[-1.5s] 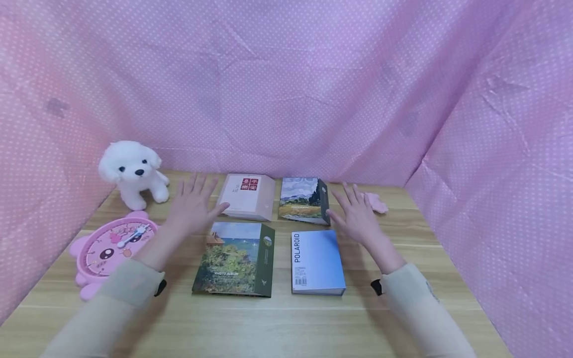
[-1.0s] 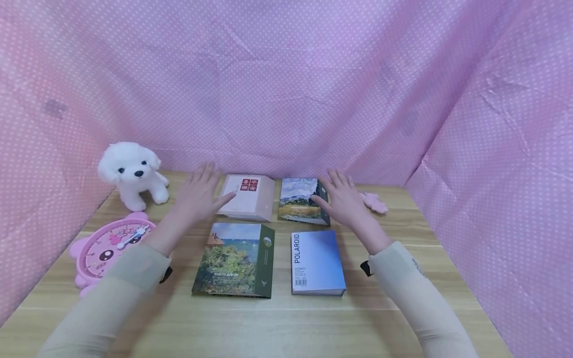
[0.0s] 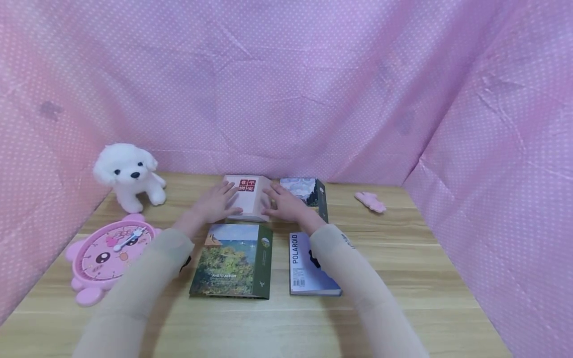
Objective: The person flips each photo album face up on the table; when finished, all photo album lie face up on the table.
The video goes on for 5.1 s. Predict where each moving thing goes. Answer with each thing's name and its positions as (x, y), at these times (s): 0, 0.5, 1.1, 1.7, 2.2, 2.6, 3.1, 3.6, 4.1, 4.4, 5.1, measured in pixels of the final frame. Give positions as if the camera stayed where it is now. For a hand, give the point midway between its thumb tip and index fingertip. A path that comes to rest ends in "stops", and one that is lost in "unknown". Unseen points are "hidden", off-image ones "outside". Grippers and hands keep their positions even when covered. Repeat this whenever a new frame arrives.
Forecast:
pale pink photo album with red characters: (246, 198) (247, 197) (247, 197) (247, 194) (249, 191) (251, 188) (254, 186) (251, 184) (247, 186) stops
left hand: (237, 199) (239, 205) (240, 205) (239, 203) (240, 200) (243, 193) (244, 186) (243, 178) (238, 177) (234, 180) (227, 185)
right hand: (260, 201) (255, 210) (258, 208) (256, 203) (256, 198) (258, 191) (256, 184) (251, 182) (249, 193) (250, 197) (252, 205)

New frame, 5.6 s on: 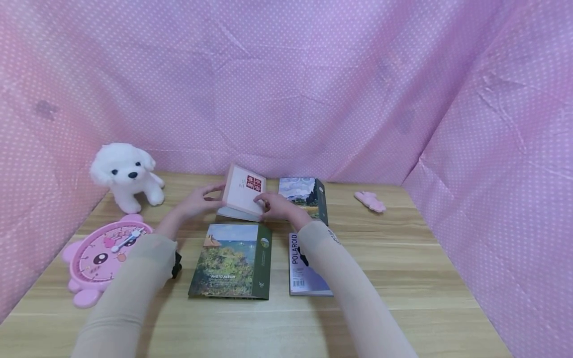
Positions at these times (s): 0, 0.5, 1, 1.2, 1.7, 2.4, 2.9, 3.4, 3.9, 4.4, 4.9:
left hand: (221, 194) (221, 197) (217, 200) (215, 201) (215, 200) (242, 192) (273, 199) (289, 206) (292, 215) (287, 214) (287, 213)
right hand: (252, 210) (254, 211) (251, 214) (250, 215) (252, 210) (279, 194) (306, 195) (323, 205) (320, 212) (317, 210) (317, 206)

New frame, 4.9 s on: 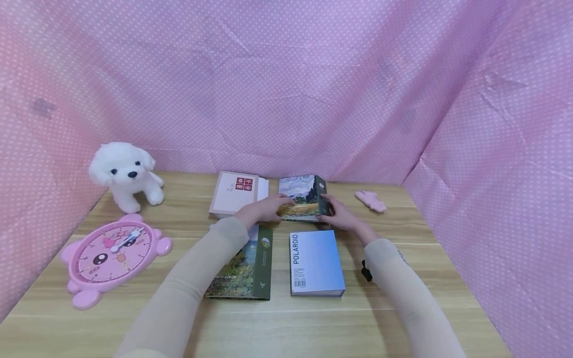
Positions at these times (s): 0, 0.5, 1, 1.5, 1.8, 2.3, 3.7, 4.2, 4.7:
photo album with wheat field and cypress cover: (304, 197) (306, 195) (310, 195) (314, 195) (316, 195) (318, 193) (306, 191) (298, 191) (297, 193)
left hand: (287, 213) (293, 212) (298, 208) (304, 202) (307, 199) (312, 191) (301, 185) (293, 185) (290, 186)
right hand: (318, 205) (321, 202) (325, 199) (328, 196) (329, 195) (325, 191) (310, 198) (303, 204) (304, 209)

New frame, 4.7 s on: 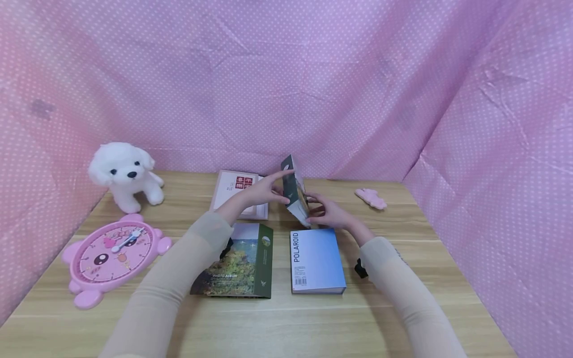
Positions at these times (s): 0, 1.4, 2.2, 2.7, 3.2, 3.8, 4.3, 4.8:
left hand: (290, 184) (289, 193) (285, 201) (282, 203) (276, 201) (262, 208) (254, 225) (249, 233)
right hand: (304, 207) (313, 210) (312, 209) (311, 211) (315, 208) (299, 219) (277, 249) (261, 272)

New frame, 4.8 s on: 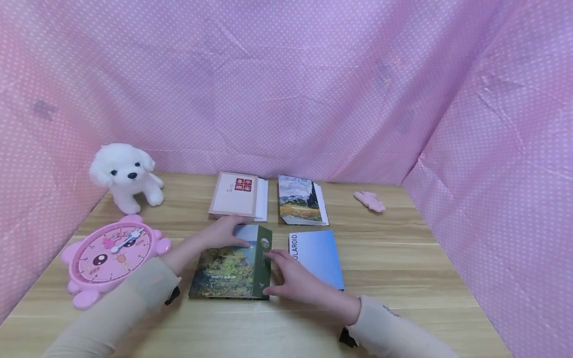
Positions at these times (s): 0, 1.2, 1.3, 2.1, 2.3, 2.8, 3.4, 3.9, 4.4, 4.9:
green photo album with coastal garden cover: (232, 262) (234, 262) (234, 262) (237, 261) (238, 261) (243, 258) (252, 253) (260, 250) (263, 250) (257, 251)
left hand: (248, 234) (244, 238) (243, 237) (243, 234) (244, 231) (247, 225) (249, 221) (253, 218) (254, 219) (247, 217)
right hand: (260, 274) (256, 282) (255, 281) (257, 279) (258, 279) (259, 273) (258, 266) (263, 259) (260, 260) (257, 259)

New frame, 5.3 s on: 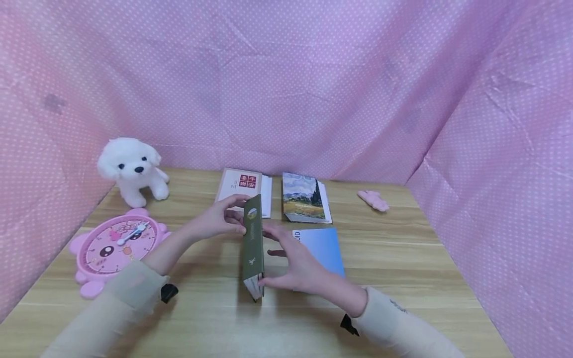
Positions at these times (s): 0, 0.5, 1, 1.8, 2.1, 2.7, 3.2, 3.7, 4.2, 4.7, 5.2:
green photo album with coastal garden cover: (253, 247) (248, 248) (249, 248) (245, 251) (242, 252) (237, 255) (232, 257) (229, 258) stops
left hand: (246, 216) (240, 218) (236, 220) (230, 218) (228, 217) (219, 222) (215, 228) (215, 231) (212, 234) (211, 234) (219, 228)
right hand: (255, 256) (249, 262) (250, 269) (250, 273) (248, 274) (248, 279) (246, 280) (246, 280) (245, 281) (246, 284) (267, 265)

